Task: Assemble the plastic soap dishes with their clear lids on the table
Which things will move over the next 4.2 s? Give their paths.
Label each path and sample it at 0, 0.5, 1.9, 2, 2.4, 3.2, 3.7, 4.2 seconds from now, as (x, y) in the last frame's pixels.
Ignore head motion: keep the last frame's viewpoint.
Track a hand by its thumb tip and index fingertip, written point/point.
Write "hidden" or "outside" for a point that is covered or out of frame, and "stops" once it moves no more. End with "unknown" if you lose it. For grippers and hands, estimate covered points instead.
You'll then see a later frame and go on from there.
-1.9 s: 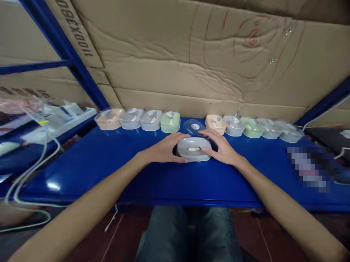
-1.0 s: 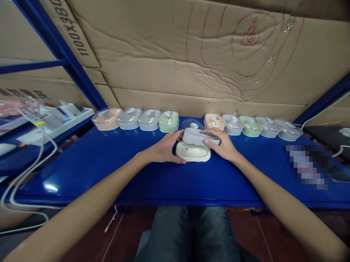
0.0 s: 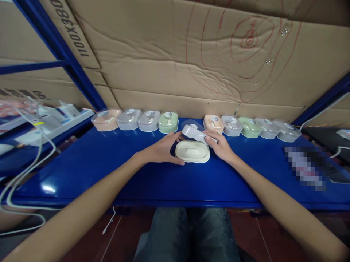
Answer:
grey soap dish tray: (197, 134) (193, 146) (191, 150) (191, 150) (188, 152) (185, 156) (186, 156) (193, 148)
clear lid with sticker: (192, 124) (192, 124) (192, 124) (192, 124) (192, 124) (200, 140) (204, 133) (196, 136)
left hand: (187, 165)/(189, 140) (185, 165)/(186, 130) (185, 166)/(190, 141) (186, 165)/(190, 141) (180, 167)/(187, 144) (173, 169)/(184, 145) (175, 169)/(185, 145) (188, 160)/(187, 131)
right hand: (204, 138)/(199, 137) (194, 154)/(191, 141) (191, 165)/(190, 148) (191, 166)/(189, 146) (200, 143)/(193, 135) (201, 150)/(206, 139) (204, 136)/(208, 133) (201, 140)/(202, 134)

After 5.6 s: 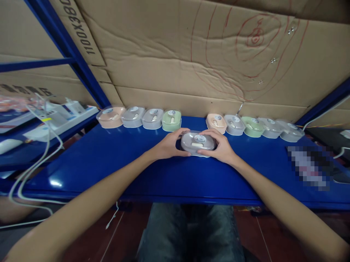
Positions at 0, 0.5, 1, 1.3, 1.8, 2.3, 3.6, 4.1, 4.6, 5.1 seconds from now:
grey soap dish tray: (197, 144) (197, 144) (197, 144) (196, 144) (193, 138) (195, 134) (202, 124) stops
clear lid with sticker: (199, 140) (198, 140) (198, 140) (197, 141) (193, 134) (195, 130) (201, 120) stops
green soap dish tray: (172, 121) (172, 121) (172, 121) (172, 121) (172, 121) (172, 121) (172, 121) (175, 120) (175, 128) (197, 148)
clear lid with sticker: (172, 116) (172, 116) (172, 116) (172, 116) (172, 116) (172, 116) (172, 116) (175, 116) (175, 124) (198, 144)
left hand: (191, 156)/(192, 132) (192, 157)/(194, 130) (191, 156)/(193, 130) (188, 153)/(196, 133) (187, 148)/(193, 131) (191, 144)/(196, 132) (200, 130)/(202, 119) (187, 125)/(183, 121) (180, 137)/(180, 125) (186, 156)/(195, 151)
right hand: (197, 152)/(198, 136) (197, 154)/(198, 137) (199, 156)/(197, 136) (198, 155)/(195, 133) (215, 130)/(210, 130) (219, 129)/(216, 127) (216, 134)/(213, 131) (216, 133)/(211, 130) (213, 134)/(210, 131) (196, 159)/(199, 128)

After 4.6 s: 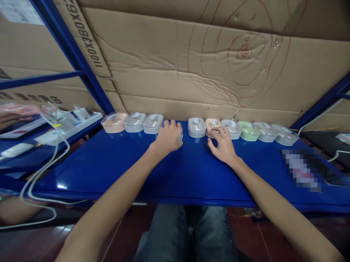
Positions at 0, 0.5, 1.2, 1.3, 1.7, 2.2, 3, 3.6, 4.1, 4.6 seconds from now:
green soap dish tray: (173, 132) (192, 151) (195, 149) (195, 149) (193, 151) (179, 146) (185, 150) (194, 150) (195, 149) (196, 145)
clear lid with sticker: (173, 128) (193, 147) (195, 146) (195, 146) (197, 141) (211, 142) (209, 145) (226, 144) stops
left hand: (178, 141)/(178, 129) (183, 159)/(192, 154) (192, 162)/(196, 139) (193, 162)/(196, 139) (192, 164)/(195, 131) (172, 158)/(179, 142) (180, 162)/(188, 143) (190, 164)/(196, 139) (189, 163)/(192, 134) (191, 163)/(189, 128)
right hand: (209, 138)/(206, 134) (192, 162)/(195, 132) (194, 161)/(194, 139) (195, 159)/(194, 139) (198, 152)/(198, 137) (211, 149)/(208, 136) (203, 156)/(200, 135) (195, 162)/(192, 146) (196, 157)/(192, 146) (199, 145)/(196, 141)

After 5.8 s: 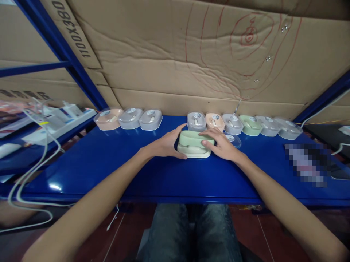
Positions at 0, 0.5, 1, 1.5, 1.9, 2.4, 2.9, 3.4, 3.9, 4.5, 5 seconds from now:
green soap dish tray: (196, 140) (196, 145) (195, 146) (195, 146) (194, 146) (195, 146) (195, 147) (191, 145) (194, 146) (198, 146) (199, 146)
clear lid with sticker: (231, 140) (231, 140) (231, 140) (231, 140) (231, 140) (231, 140) (225, 138) (219, 140) (215, 128) (199, 141) (199, 143)
left hand: (189, 159)/(189, 123) (188, 160)/(193, 133) (187, 160)/(195, 137) (188, 160)/(195, 138) (188, 159)/(195, 138) (188, 160)/(192, 142) (190, 160)/(193, 140) (187, 158)/(190, 139) (189, 159)/(194, 137) (195, 160)/(194, 127) (195, 159)/(196, 133)
right hand: (201, 142)/(197, 136) (198, 155)/(196, 138) (200, 158)/(195, 140) (199, 158)/(194, 140) (199, 160)/(194, 145) (199, 162)/(194, 147) (214, 145)/(212, 135) (218, 149)/(210, 134) (212, 135)/(209, 123) (197, 150)/(194, 134) (196, 154)/(193, 138)

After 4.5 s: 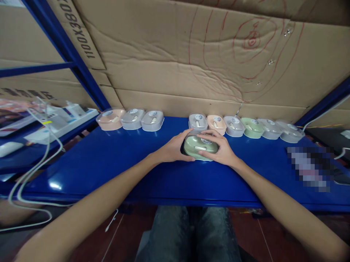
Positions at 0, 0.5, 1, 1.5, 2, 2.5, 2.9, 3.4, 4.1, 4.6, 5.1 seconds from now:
green soap dish tray: (199, 148) (200, 148) (199, 149) (199, 149) (198, 149) (186, 148) (175, 136) (180, 127) (180, 124) stops
clear lid with sticker: (202, 143) (201, 145) (200, 146) (200, 146) (199, 145) (187, 145) (175, 132) (180, 123) (180, 120) stops
left hand: (196, 162)/(195, 129) (196, 161)/(197, 135) (196, 161)/(197, 136) (197, 163)/(202, 134) (195, 161)/(203, 140) (176, 157)/(187, 140) (178, 144)/(170, 131) (178, 137)/(177, 122) (177, 133)/(176, 120) (184, 138)/(183, 123) (192, 144)/(197, 132)
right hand: (198, 152)/(196, 136) (197, 156)/(194, 139) (197, 158)/(192, 141) (196, 158)/(193, 140) (198, 157)/(202, 137) (215, 128)/(205, 133) (214, 128)/(204, 133) (213, 129)/(203, 134) stops

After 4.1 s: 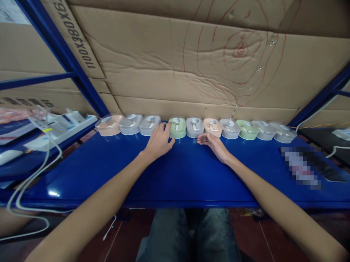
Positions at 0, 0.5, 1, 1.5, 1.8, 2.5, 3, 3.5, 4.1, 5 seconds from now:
grey soap dish: (149, 126) (149, 126) (149, 126) (149, 126) (149, 126) (151, 131) (158, 148) (190, 153) (193, 153) (189, 153)
clear lid with sticker: (149, 122) (149, 122) (149, 122) (149, 122) (149, 122) (151, 127) (158, 143) (190, 149) (193, 149) (219, 138)
left hand: (174, 136)/(173, 124) (181, 141)/(180, 127) (189, 147)/(193, 135) (188, 143)/(190, 131) (165, 129)/(157, 116) (161, 132)/(152, 126) (169, 144)/(159, 132) (189, 162)/(199, 148) (192, 166)/(196, 140) (187, 165)/(192, 139)
right hand: (206, 133)/(199, 138) (206, 133)/(199, 138) (206, 133)/(198, 138) (206, 133)/(199, 138) (206, 133)/(199, 138) (206, 133)/(198, 139) (205, 134)/(198, 140) (195, 152)/(194, 138) (192, 164)/(190, 140) (219, 147)/(215, 133)

